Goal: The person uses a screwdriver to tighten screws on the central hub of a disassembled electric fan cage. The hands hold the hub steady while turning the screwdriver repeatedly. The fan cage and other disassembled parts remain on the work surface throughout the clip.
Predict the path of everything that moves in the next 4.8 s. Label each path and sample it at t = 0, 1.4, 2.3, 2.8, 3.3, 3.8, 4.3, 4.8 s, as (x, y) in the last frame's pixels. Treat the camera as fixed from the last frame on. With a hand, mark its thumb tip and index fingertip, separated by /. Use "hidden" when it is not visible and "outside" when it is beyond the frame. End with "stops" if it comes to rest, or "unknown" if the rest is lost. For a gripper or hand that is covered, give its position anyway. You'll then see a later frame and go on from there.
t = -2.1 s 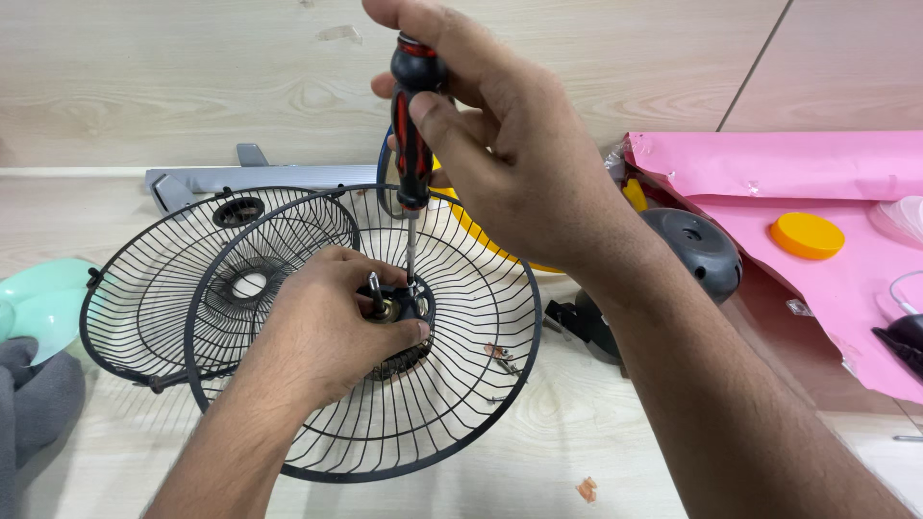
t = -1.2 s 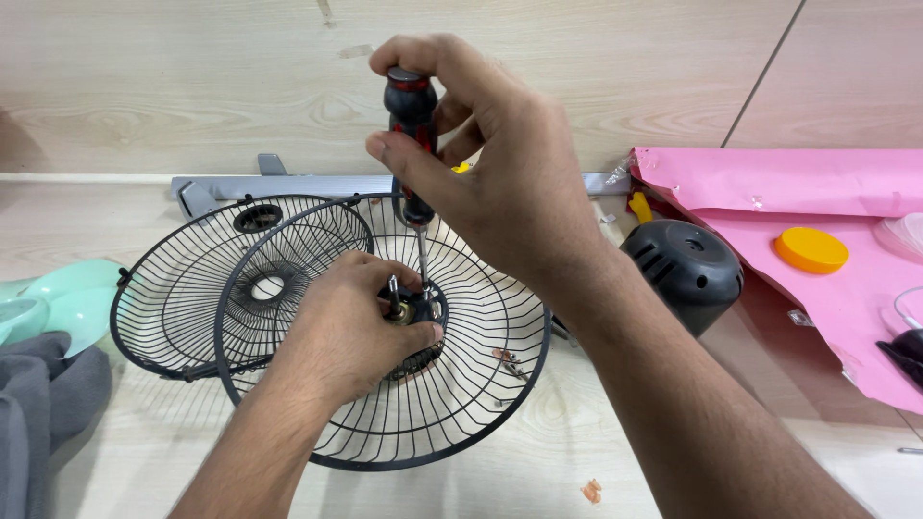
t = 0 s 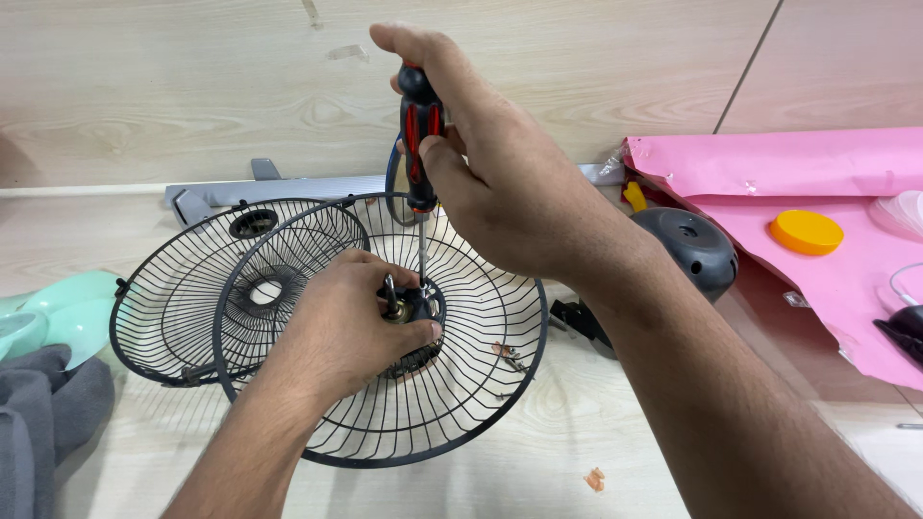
red and black screwdriver: (421, 163) (412, 165) (398, 171) (407, 164) (436, 165) (403, 173) (421, 172) (427, 176)
right hand: (447, 144)/(388, 34) (425, 136)/(371, 36) (376, 146)/(340, 44) (405, 134)/(367, 30) (406, 130)/(416, 71) (392, 154)/(375, 77) (413, 151)/(385, 63) (392, 149)/(433, 96)

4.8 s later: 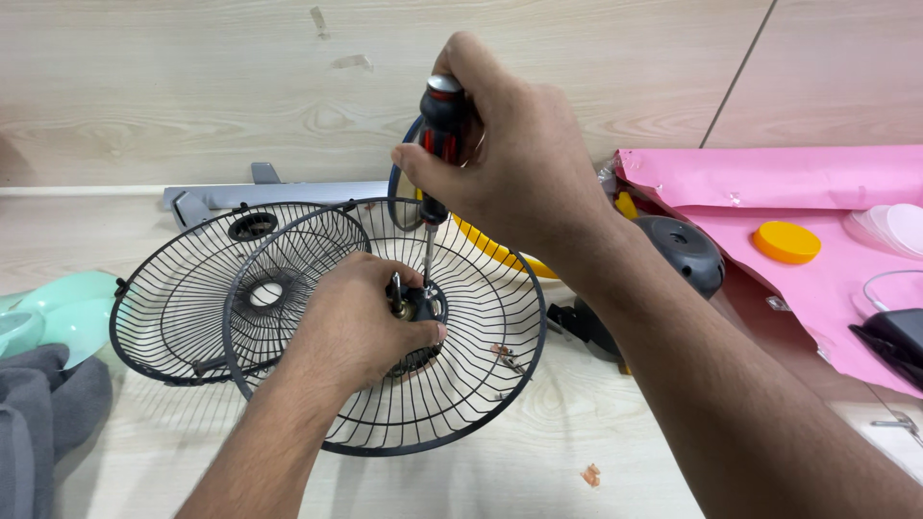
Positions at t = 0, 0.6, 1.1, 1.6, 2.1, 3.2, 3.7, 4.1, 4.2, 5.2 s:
red and black screwdriver: (437, 176) (422, 170) (435, 173) (436, 185) (419, 167) (441, 171) (403, 172) (432, 171) stops
left hand: (451, 336)/(413, 293) (451, 337)/(415, 293) (444, 342)/(411, 297) (446, 334)/(416, 316) (451, 338)/(415, 293) stops
right hand: (404, 150)/(444, 101) (404, 117)/(378, 79) (394, 123)/(411, 117) (382, 115)/(410, 161) (396, 148)/(383, 116) (390, 127)/(405, 130) (386, 175)/(371, 125) (405, 175)/(431, 132) (401, 173)/(445, 137) (403, 146)/(406, 70)

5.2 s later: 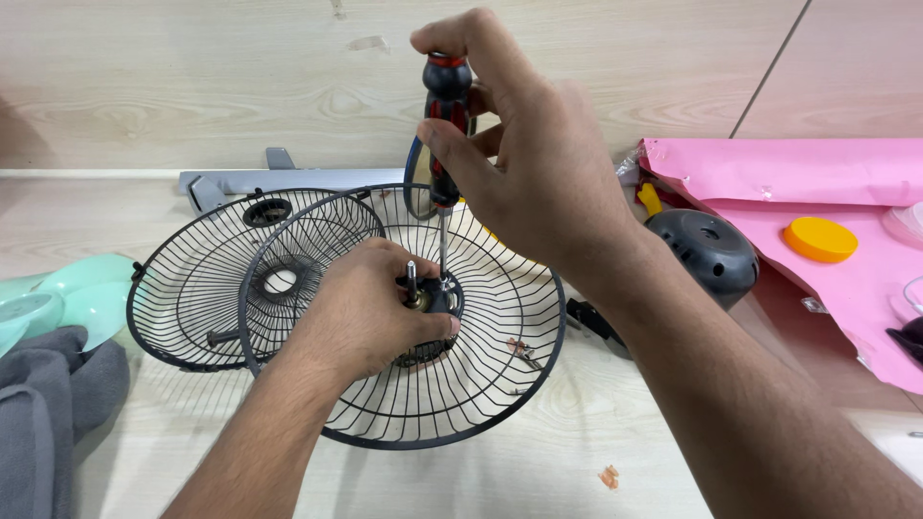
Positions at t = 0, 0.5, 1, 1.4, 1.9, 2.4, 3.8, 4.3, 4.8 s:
red and black screwdriver: (446, 156) (451, 149) (436, 158) (445, 154) (457, 154) (433, 161) (469, 155) (462, 156) (476, 165)
right hand: (421, 129)/(426, 47) (450, 156)/(431, 15) (429, 175)/(430, 32) (443, 164)/(439, 20) (443, 157)/(475, 49) (443, 163)/(389, 45) (452, 141)/(474, 55) (462, 137)/(439, 36) (469, 150)/(474, 46)

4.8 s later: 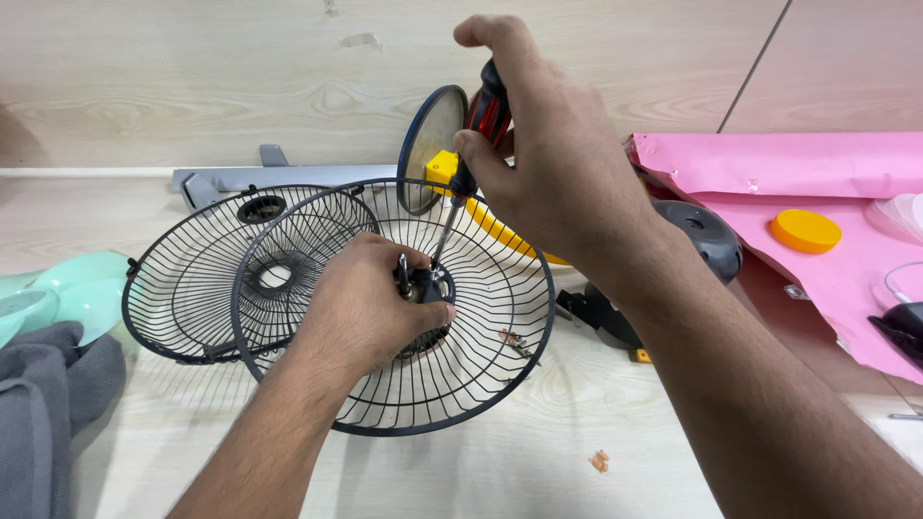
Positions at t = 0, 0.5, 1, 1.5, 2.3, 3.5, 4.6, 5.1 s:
red and black screwdriver: (473, 156) (467, 147) (461, 157) (417, 161) (446, 149) (463, 143) (450, 148) (447, 161)
right hand: (466, 141)/(471, 40) (463, 132)/(457, 61) (439, 109)/(453, 47) (379, 128)/(398, 82) (427, 120)/(428, 39) (478, 134)/(459, 33) (446, 127)/(424, 53) (426, 137)/(408, 74)

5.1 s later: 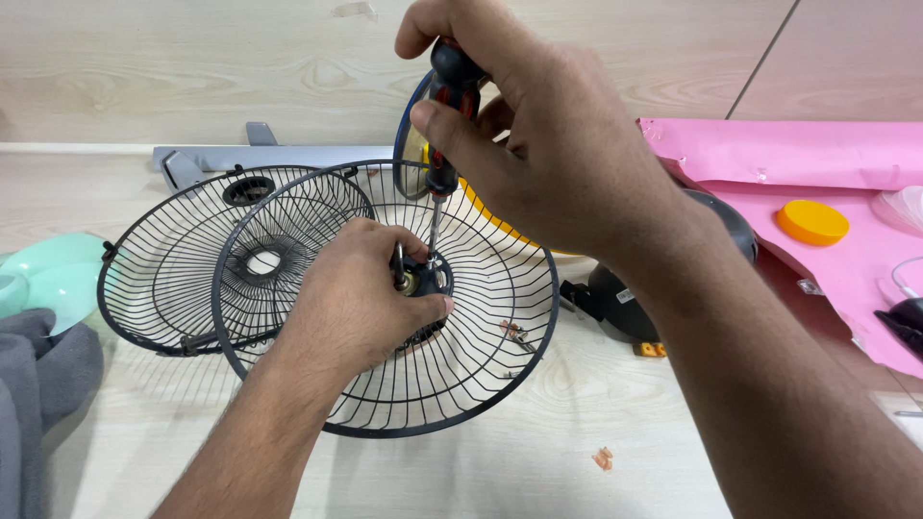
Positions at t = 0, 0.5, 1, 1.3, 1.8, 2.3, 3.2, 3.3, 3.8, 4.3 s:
red and black screwdriver: (446, 144) (418, 142) (446, 132) (442, 136) (424, 147) (453, 137) (441, 132) (438, 138) (451, 128) (445, 129)
right hand: (421, 117)/(400, 40) (409, 125)/(377, 32) (405, 104)/(455, 51) (425, 90)/(436, 66) (454, 122)/(390, 37) (478, 108)/(470, 61) (426, 104)/(411, 26) (425, 111)/(427, 44) (459, 81)/outside (418, 89)/(421, 19)

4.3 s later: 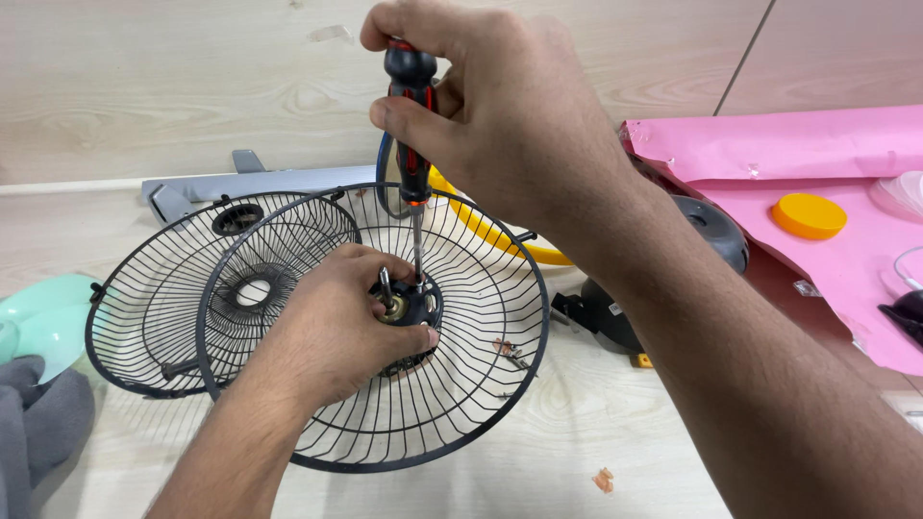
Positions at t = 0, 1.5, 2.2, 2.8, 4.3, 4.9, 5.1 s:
red and black screwdriver: (414, 151) (407, 155) (407, 158) (434, 161) (409, 151) (400, 150) (389, 159)
right hand: (383, 114)/(380, 44) (385, 127)/(389, 59) (397, 128)/(377, 55) (421, 138)/(439, 82) (404, 115)/outside (357, 124)/(355, 30) (346, 118)/(316, 19)

